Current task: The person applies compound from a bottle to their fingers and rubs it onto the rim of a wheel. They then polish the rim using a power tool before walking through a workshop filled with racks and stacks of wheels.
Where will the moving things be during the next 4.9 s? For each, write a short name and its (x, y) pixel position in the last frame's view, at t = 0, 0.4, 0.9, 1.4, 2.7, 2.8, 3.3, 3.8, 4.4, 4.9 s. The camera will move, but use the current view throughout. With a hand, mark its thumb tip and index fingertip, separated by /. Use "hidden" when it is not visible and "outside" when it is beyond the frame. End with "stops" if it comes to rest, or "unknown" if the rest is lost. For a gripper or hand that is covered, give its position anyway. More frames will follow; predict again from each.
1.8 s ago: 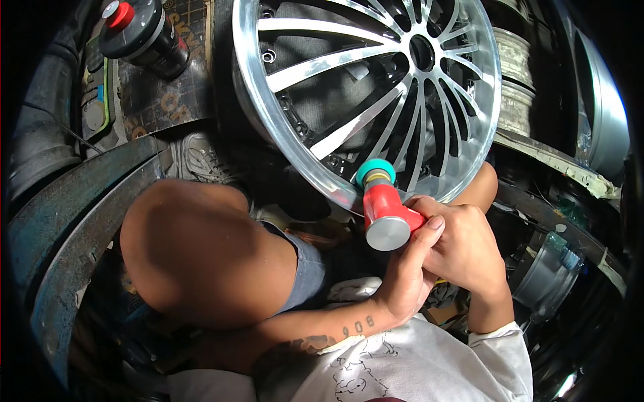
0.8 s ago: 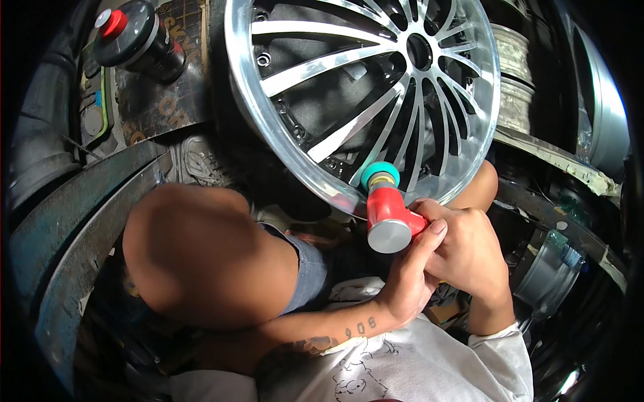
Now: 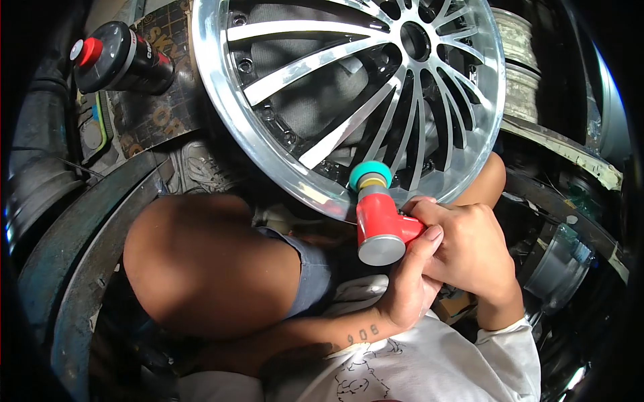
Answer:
red polisher with teal pad: (378, 216) (379, 217) (387, 218) (389, 216) (391, 217) (384, 220) (409, 216) (376, 216) (387, 219) (406, 212)
left hand: (402, 234)/(410, 203) (425, 236)/(430, 202) (440, 229)/(441, 204) (442, 226)/(439, 198) (444, 234)/(433, 197) (440, 234)/(428, 197) (453, 242)/(433, 204) (435, 227)/(421, 194) (449, 234)/(428, 204) (453, 239)/(438, 215)

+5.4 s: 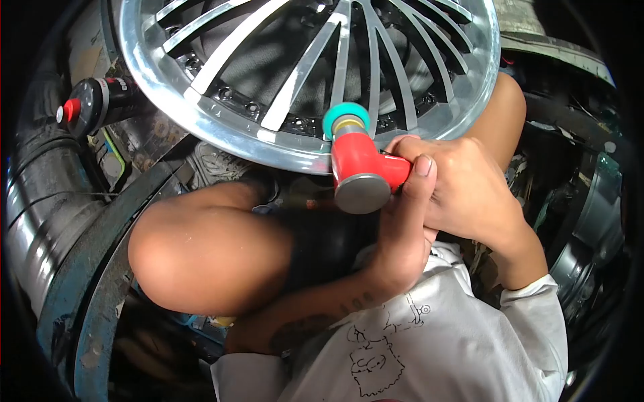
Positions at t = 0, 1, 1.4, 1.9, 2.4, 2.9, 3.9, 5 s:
red polisher with teal pad: (356, 161) (381, 140) (371, 101) (305, 91) (329, 97) (304, 119) (273, 142) (276, 147)
left hand: (421, 158)/(429, 136) (451, 161)/(448, 164) (463, 147)/(450, 130) (414, 112)/(378, 92) (423, 129)/(409, 115) (261, 158)/(277, 138) (225, 149)/(238, 122) (259, 189)/(268, 145)
right hand: (400, 187)/(410, 167) (397, 187)/(405, 156) (384, 154)/(399, 134) (323, 138)/(344, 130) (325, 152)/(347, 131) (316, 185)/(337, 142) (326, 192)/(322, 145) (337, 187)/(339, 150)

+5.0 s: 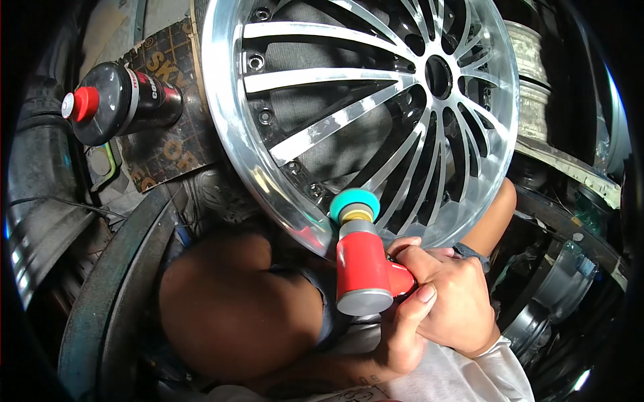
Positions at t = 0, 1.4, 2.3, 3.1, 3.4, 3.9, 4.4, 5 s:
red polisher with teal pad: (361, 256) (366, 257) (373, 255) (475, 303) (485, 309) (490, 312) (466, 306) (428, 247)
left hand: (373, 308)/(369, 264) (373, 305)/(369, 263) (332, 279)/(319, 244) (353, 304)/(333, 272) (348, 304)/(329, 273) (352, 306)/(332, 275) (345, 306)/(327, 277) (354, 296)/(332, 265)
right hand: (399, 293)/(405, 264) (404, 295)/(410, 272) (396, 295)/(408, 259) (461, 197)/(459, 162) (394, 222)/(365, 183) (384, 230)/(351, 210) (438, 221)/(433, 144) (430, 297)/(436, 249)

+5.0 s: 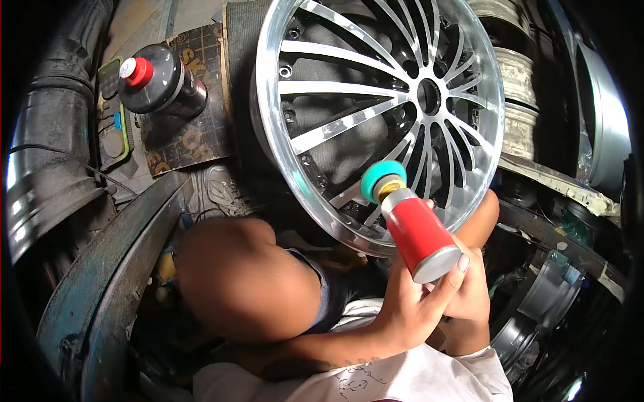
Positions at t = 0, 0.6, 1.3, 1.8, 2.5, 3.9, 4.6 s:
red polisher with teal pad: (413, 223) (373, 225) (365, 231) (371, 230) (385, 220) (394, 216) (362, 233)
left hand: (353, 254)/(335, 232) (433, 242)/(422, 226) (427, 244)/(417, 229) (428, 244)/(417, 227) (435, 242)/(425, 225) (431, 247)/(424, 231) (415, 248)/(408, 225)
right hand: (416, 275)/(420, 230) (410, 275)/(398, 238) (407, 277)/(399, 239) (405, 279)/(402, 247) (402, 274)/(403, 243) (397, 280)/(395, 235) (397, 289)/(384, 235)

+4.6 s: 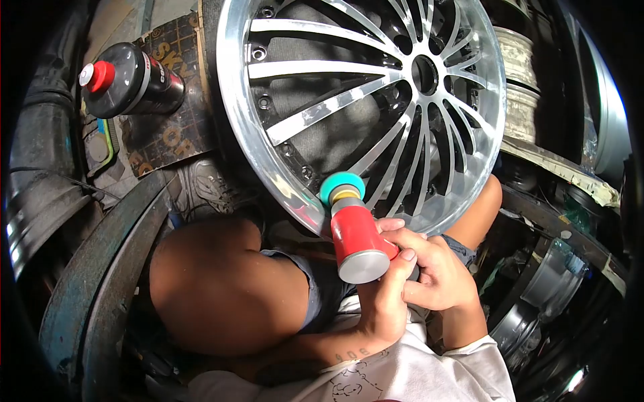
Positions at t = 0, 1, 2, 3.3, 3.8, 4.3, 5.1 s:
red polisher with teal pad: (354, 230) (352, 231) (349, 230) (385, 204) (383, 208) (391, 200) (409, 189)
left hand: (413, 247)/(405, 219) (403, 257)/(399, 215) (394, 258)/(393, 212) (431, 242)/(416, 210) (431, 248)/(409, 209) (432, 244)/(413, 212) (439, 242)/(429, 218)
right hand: (394, 289)/(379, 231) (394, 285)/(380, 236) (393, 279)/(385, 243) (394, 270)/(392, 223) (397, 271)/(394, 225) (393, 266)/(393, 216) (393, 248)/(398, 213)

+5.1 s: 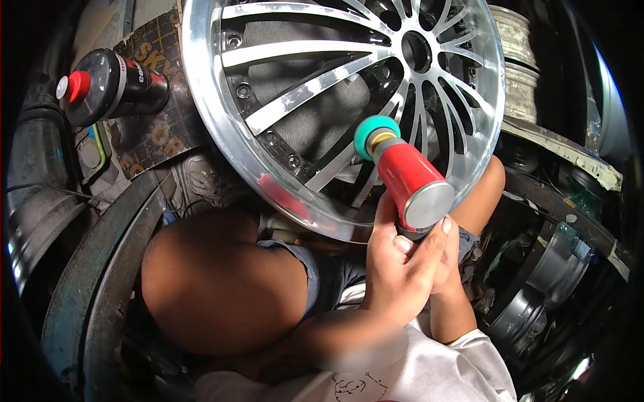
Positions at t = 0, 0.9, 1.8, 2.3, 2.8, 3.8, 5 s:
red polisher with teal pad: (404, 173) (405, 169) (380, 186) (347, 216) (350, 218) (346, 213) (398, 175)
left hand: (440, 230)/(428, 204) (432, 229)/(406, 189) (433, 232)/(406, 189) (409, 247)/(388, 195) (412, 250)/(391, 201) (417, 239)/(386, 191) (439, 231)/(414, 186)
right hand: (390, 238)/(394, 200) (399, 239)/(397, 194) (395, 249)/(389, 202) (392, 268)/(376, 219) (393, 266)/(377, 215) (387, 264)/(371, 214) (395, 242)/(395, 202)

